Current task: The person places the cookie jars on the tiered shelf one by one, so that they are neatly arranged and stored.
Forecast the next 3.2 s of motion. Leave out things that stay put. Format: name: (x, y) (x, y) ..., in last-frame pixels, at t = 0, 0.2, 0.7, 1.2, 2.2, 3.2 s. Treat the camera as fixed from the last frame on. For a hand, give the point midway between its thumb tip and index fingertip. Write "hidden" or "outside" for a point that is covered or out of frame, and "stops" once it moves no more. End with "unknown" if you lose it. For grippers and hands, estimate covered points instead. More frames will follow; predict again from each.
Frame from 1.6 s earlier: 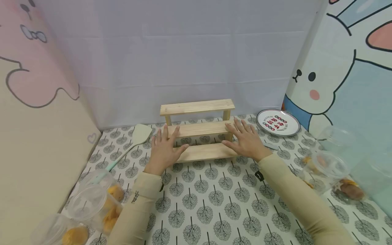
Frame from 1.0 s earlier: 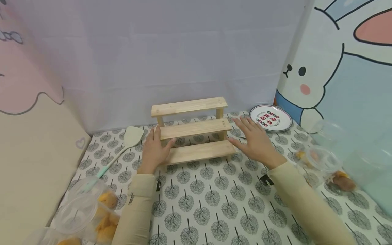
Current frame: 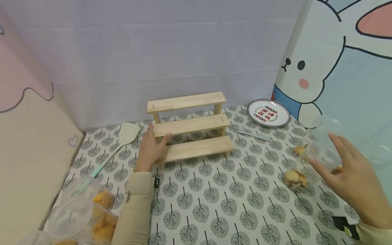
clear jar with star and golden cookies: (308, 167) (308, 167) (308, 168) (309, 168) (283, 139) (235, 91)
right hand: (319, 147) (322, 150) (317, 154) (317, 154) (288, 122) (236, 67)

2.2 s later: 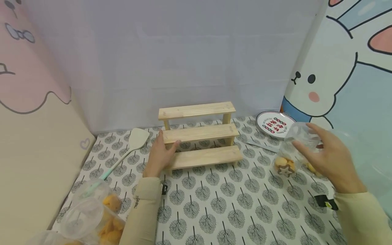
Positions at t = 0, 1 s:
clear jar with star and golden cookies: (293, 150) (246, 100)
right hand: (299, 133) (247, 77)

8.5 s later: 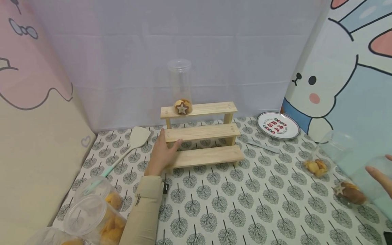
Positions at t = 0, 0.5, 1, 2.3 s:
clear jar with chocolate cookies: hidden hidden (358, 174) (281, 112)

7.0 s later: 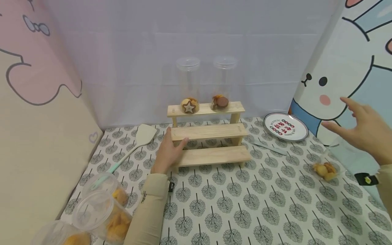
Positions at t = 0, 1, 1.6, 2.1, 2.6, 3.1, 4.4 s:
clear jar with golden cookies: (336, 158) (338, 159) (338, 159) (339, 160) (333, 153) (301, 132) (228, 109)
right hand: (334, 110) (346, 140) (345, 141) (346, 141) (339, 133) (302, 111) (226, 88)

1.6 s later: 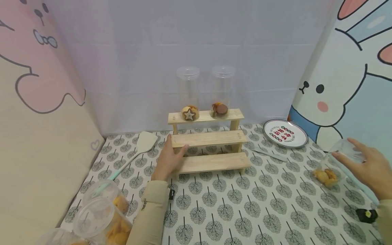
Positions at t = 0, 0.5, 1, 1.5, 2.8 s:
clear jar with golden cookies: (337, 164) (338, 164) (332, 157) (299, 136) (228, 115)
right hand: (344, 146) (344, 146) (337, 138) (300, 117) (225, 94)

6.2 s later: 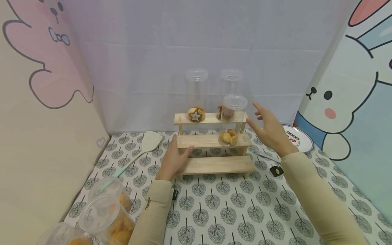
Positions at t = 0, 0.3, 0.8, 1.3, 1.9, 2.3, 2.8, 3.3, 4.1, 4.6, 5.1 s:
right hand: (249, 110) (250, 126) (245, 137) stops

